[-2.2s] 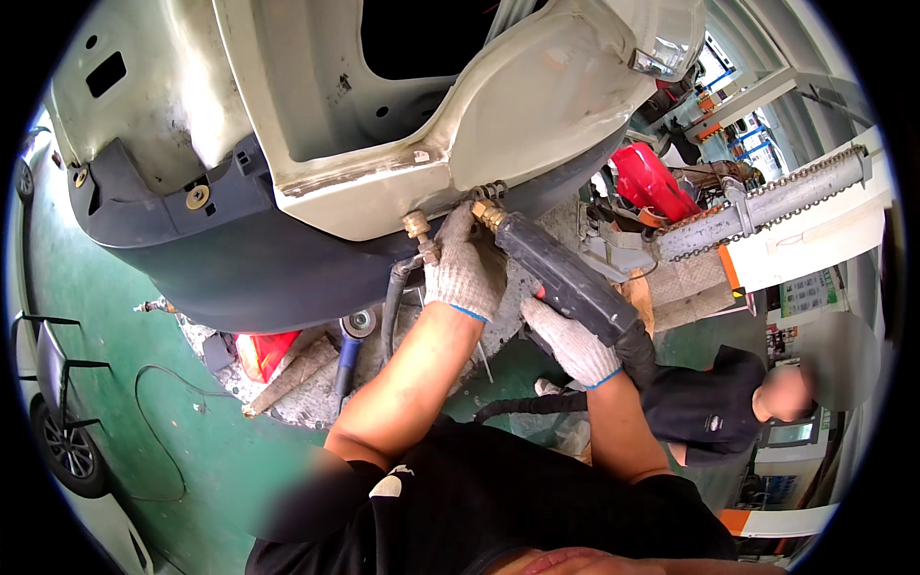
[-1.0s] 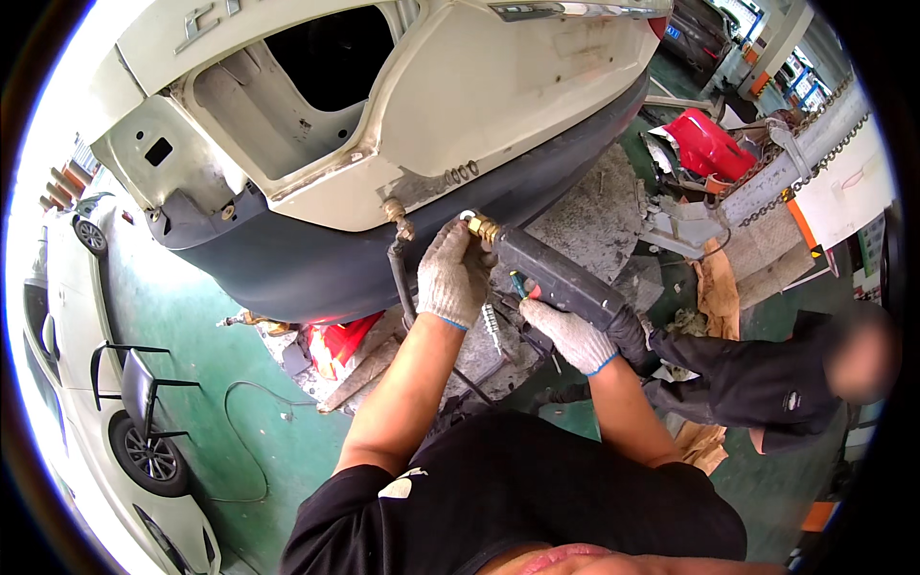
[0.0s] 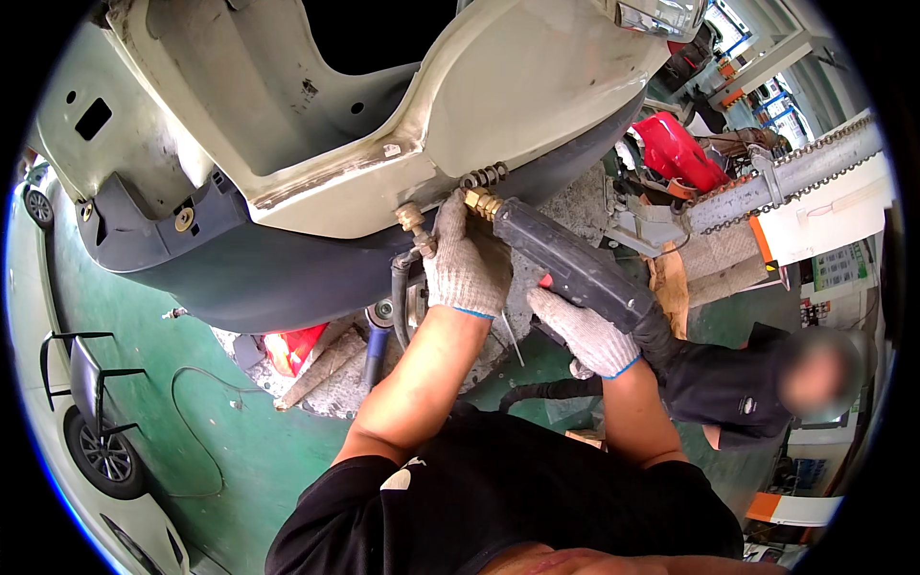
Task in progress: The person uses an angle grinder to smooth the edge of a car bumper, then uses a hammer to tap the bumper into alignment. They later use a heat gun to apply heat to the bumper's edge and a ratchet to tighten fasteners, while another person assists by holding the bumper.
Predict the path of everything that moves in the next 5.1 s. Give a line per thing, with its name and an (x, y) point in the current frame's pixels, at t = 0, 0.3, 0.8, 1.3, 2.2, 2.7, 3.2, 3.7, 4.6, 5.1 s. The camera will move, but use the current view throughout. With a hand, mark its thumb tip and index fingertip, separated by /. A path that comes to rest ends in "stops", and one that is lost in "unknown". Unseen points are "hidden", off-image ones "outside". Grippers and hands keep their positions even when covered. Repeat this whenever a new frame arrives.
black spot welding gun with brass tip: (572, 267) (573, 264) (571, 267) (577, 267) (591, 281) (597, 261) (580, 265) (580, 266) (570, 328) (557, 300)
small metal pull washer: (467, 184) (469, 183) (470, 184) (471, 184) (493, 200) (496, 191) (470, 183) (471, 184) (453, 178) (453, 178)
small metal pull washer: hidden hidden hidden hidden hidden hidden hidden hidden (432, 258) (401, 193)
left hand: (448, 198)/(467, 187) (458, 199)/(467, 187) (457, 202)/(467, 188) (457, 200)/(471, 188) (465, 191)/(473, 190) (468, 194)/(475, 184) (466, 198)/(472, 185) (468, 199)/(472, 182) (468, 272)/(472, 258) (441, 215)/(450, 206)
right hand: (531, 299)/(543, 282) (531, 299)/(543, 283) (529, 304)/(540, 283) (536, 302)/(544, 284) (551, 314)/(561, 301) (562, 289)/(571, 277) (553, 286)/(559, 268) (557, 289)/(566, 262) (540, 350)/(541, 332) (525, 324)/(528, 307)

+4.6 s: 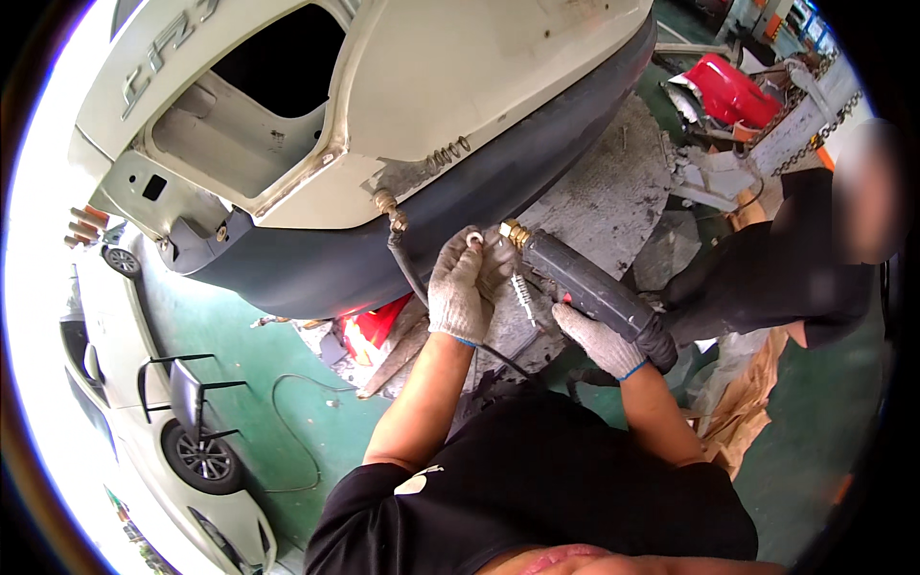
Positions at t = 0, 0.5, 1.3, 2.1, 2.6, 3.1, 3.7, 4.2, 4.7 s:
black spot welding gun with brass tip: (589, 285) (559, 255) (554, 226) (561, 202) (564, 204) (560, 197) (580, 303) (512, 256) (483, 261)
small metal pull washer: (474, 239) (431, 185) (462, 171) (476, 170) (481, 170) (473, 163) (470, 144) hidden hidden
left hand: (475, 241)/(480, 228) (432, 194)/(441, 185) (432, 179)/(445, 169) (437, 182)/(449, 172) (439, 183)/(453, 175) (438, 179)/(447, 169) (487, 337)/(498, 341) (402, 413)/(406, 418) (396, 418)/(397, 423)
right hand: (556, 309)/(561, 291) (528, 281)/(532, 265) (520, 255)/(521, 235) (533, 242)/(532, 217) (538, 246)/(534, 214) (530, 234)/(525, 201) (548, 328)/(557, 332) (487, 256)/(487, 260) (528, 371)/(526, 377)

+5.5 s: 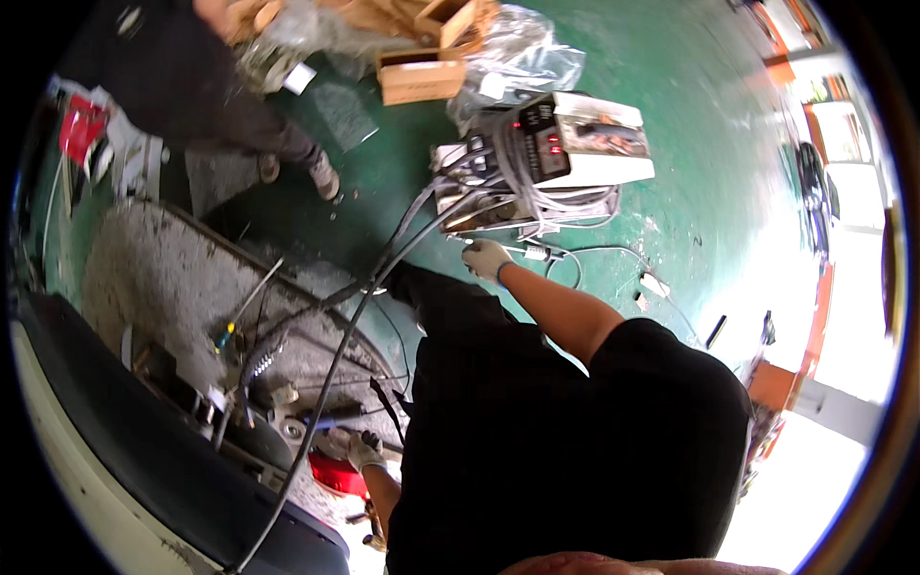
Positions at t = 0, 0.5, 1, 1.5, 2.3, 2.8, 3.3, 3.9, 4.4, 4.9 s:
thin bent metal rod: hidden hidden hidden (222, 373) (131, 507) (146, 512) (158, 530) (159, 533) (160, 530) (169, 536)
left hand: (352, 428)/(359, 430) (376, 393)/(381, 394) (453, 426)/(459, 423) outside outside stops
right hand: (465, 254)/(465, 256) (565, 128)/(569, 118) (525, 74)/(527, 71) (184, 277)/(187, 274) (86, 449)/(91, 452) (111, 472)/(111, 468) (122, 488)/(124, 486) (115, 480)/(115, 485) (122, 480)/(119, 484) (132, 492)/(120, 489)

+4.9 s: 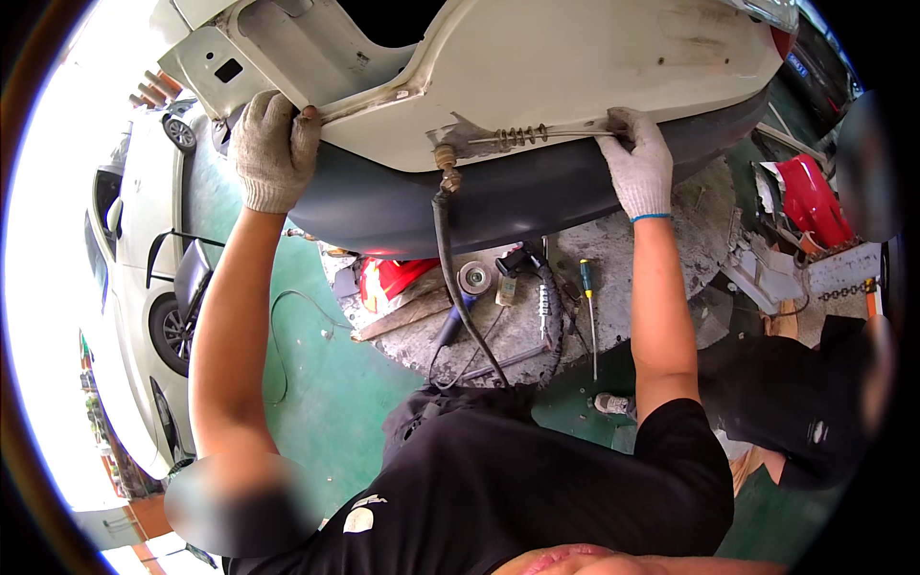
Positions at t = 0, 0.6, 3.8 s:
left hand: (313, 105)/(300, 98) (304, 108)/(294, 106) (284, 312)/(268, 295)
right hand: (602, 130)/(614, 113) (610, 286)/(615, 286) (437, 464)/(439, 466)

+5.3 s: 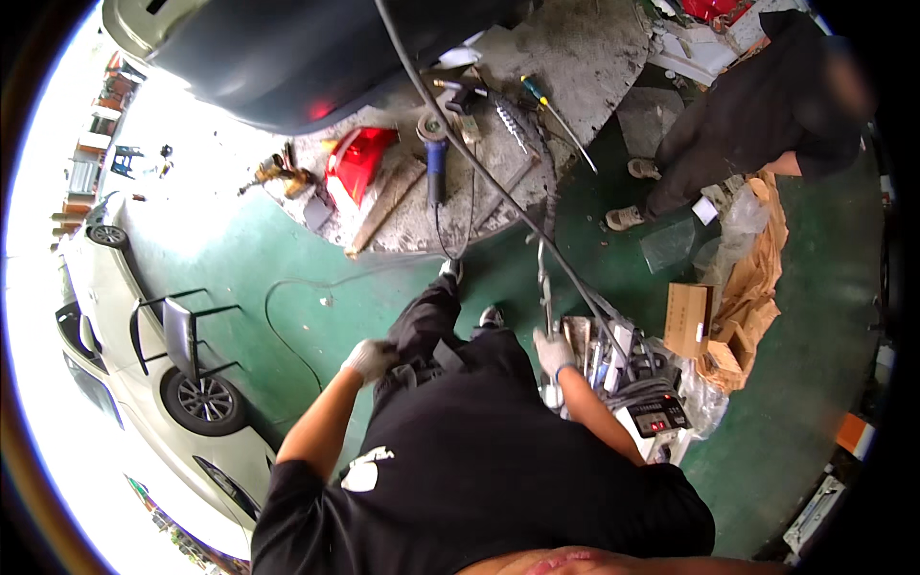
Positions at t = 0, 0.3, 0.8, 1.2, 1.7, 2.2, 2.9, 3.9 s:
chrome slide hammer with hook: (549, 333) (546, 345) (553, 280) (496, 57) outside (501, 25) (539, 19) outside
left hand: (398, 358)/(395, 352) (367, 388)/(369, 381) (336, 136)/(342, 133) outside outside outside outside outside
right hand: (538, 330)/(542, 345) (536, 346)/(538, 360) (538, 277)/(539, 297) (501, 111)/(515, 148) (452, 96)/(479, 148) (516, 89)/(550, 137) (559, 80)/(597, 125) (579, 18)/(596, 50)

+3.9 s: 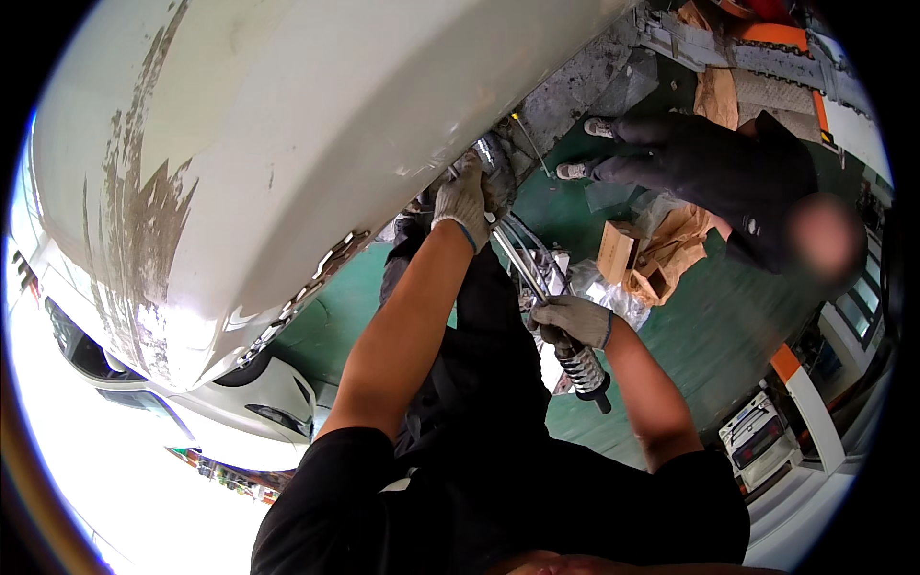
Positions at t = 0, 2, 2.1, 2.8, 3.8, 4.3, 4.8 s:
chrome slide hammer with hook: (538, 292) (562, 280) (562, 280) (543, 266) (550, 279) (553, 271) (540, 258)
right hand: (537, 314)/(537, 328) (583, 333)/(598, 319) (582, 332)/(597, 318) (527, 267)/(548, 251) (504, 255)/(521, 237) (575, 326)/(590, 311) (511, 251)/(528, 231)

